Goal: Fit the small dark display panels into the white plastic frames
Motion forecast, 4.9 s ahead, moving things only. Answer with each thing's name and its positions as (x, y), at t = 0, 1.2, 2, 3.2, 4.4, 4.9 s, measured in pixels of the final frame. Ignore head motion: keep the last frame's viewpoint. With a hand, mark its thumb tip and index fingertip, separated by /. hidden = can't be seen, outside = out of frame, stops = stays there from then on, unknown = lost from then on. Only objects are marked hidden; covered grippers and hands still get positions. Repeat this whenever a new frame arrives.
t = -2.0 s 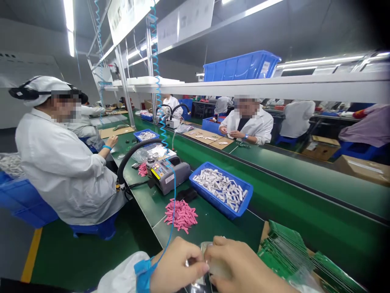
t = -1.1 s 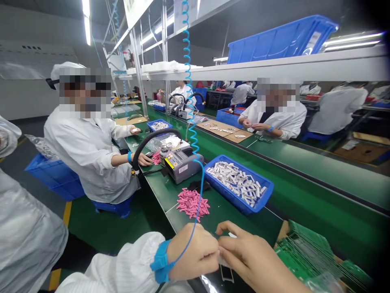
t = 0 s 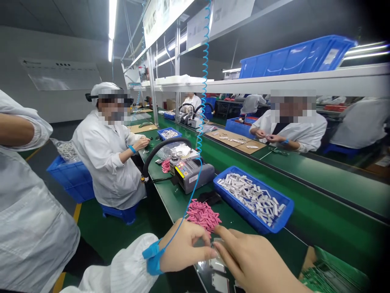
roll of clear tape: hidden (238, 216) (246, 228) (229, 244) (217, 166) (212, 150)
left hand: (219, 257)/(209, 252) (202, 236)/(203, 237) (173, 202)/(163, 189) (213, 210)/(207, 222) (183, 170)/(182, 177) (186, 155)/(185, 162)
right hand: (218, 242)/(217, 245) (239, 206)/(234, 206) (249, 211)/(238, 208) (212, 225)/(206, 213) (211, 168)/(214, 174) (202, 148)/(207, 148)

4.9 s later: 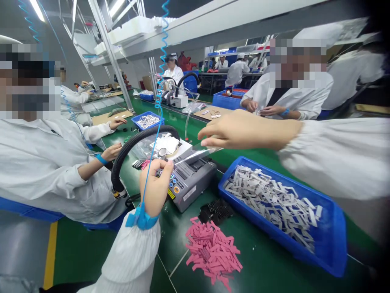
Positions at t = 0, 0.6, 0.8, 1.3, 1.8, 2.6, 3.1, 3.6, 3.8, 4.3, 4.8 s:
roll of clear tape: (214, 145) (201, 158) (202, 159) (197, 161) (196, 164) (201, 161) stops
left hand: (170, 162)/(169, 176) (171, 168)/(171, 179) (170, 171)/(170, 182) (164, 172)/(164, 184) (168, 171)/(167, 181) (187, 164)/(187, 172) (189, 163)/(185, 175) (192, 169)/(188, 174) (192, 170)/(189, 178) (168, 174)/(169, 187) (160, 207)/(159, 214)
right hand: (197, 144)/(204, 141) (192, 157)/(193, 159) (187, 155)/(193, 161) (180, 156)/(187, 160) (179, 164)/(184, 166) (185, 153)/(193, 162) (194, 159)/(193, 160) (196, 158)/(195, 159) (196, 157)/(194, 159) (186, 158)/(192, 160) (187, 160)/(192, 161)

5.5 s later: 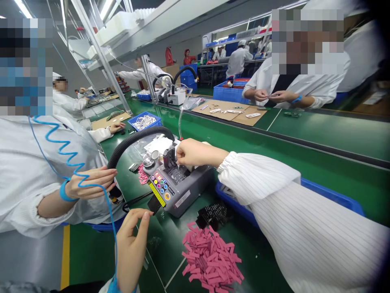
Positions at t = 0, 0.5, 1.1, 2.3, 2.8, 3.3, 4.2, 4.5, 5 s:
left hand: (149, 213)/(151, 219) (151, 206)/(155, 206) (155, 201)/(159, 190) (145, 211)/(144, 194) (153, 204)/(159, 192) (155, 201)/(161, 191) (144, 206)/(150, 189) (163, 213)/(167, 194) (160, 226)/(160, 206)
right hand: (179, 163)/(184, 165) (175, 166)/(183, 167) (176, 165)/(183, 167) (183, 150)/(184, 155) (188, 143)/(191, 147) (185, 144)/(191, 153) (183, 148)/(187, 155) stops

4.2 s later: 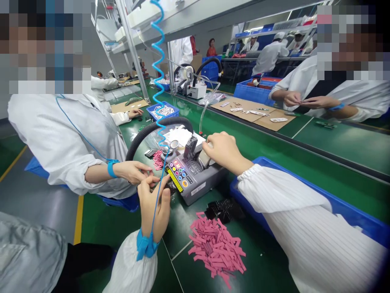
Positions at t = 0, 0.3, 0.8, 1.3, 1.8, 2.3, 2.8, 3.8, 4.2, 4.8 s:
left hand: (168, 187)/(171, 174) (183, 197)/(186, 182) (178, 208)/(179, 191) (176, 194)/(178, 179) (170, 180)/(180, 178) (159, 184)/(166, 180) (171, 183)/(171, 188) (169, 178)/(172, 167) (171, 192)/(177, 180) (150, 192)/(164, 177)
right hand: (206, 142)/(208, 149) (205, 141)/(207, 147) (205, 141)/(208, 146) (202, 142)/(207, 147) (202, 141)/(206, 146) (207, 139)/(208, 144) (207, 138)/(210, 145) (193, 151)/(202, 150) (199, 147)/(205, 153) (204, 139)/(207, 146)

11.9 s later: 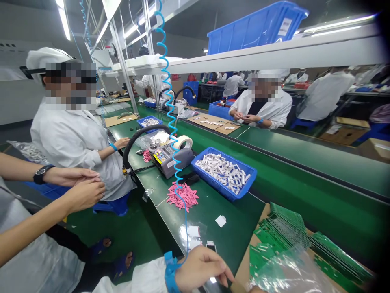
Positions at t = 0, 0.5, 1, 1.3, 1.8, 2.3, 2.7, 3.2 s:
dark display panel in white frame: (211, 248) (211, 248) (211, 248) (211, 248) (223, 257) (237, 268) (252, 283) (209, 236)
left hand: (229, 264)/(236, 284) (229, 265)/(240, 285) (197, 227)/(200, 232) (201, 246)/(206, 241) (211, 257)/(223, 260) (233, 272)/(245, 265) (247, 292)/(259, 253) (204, 232)/(213, 231)

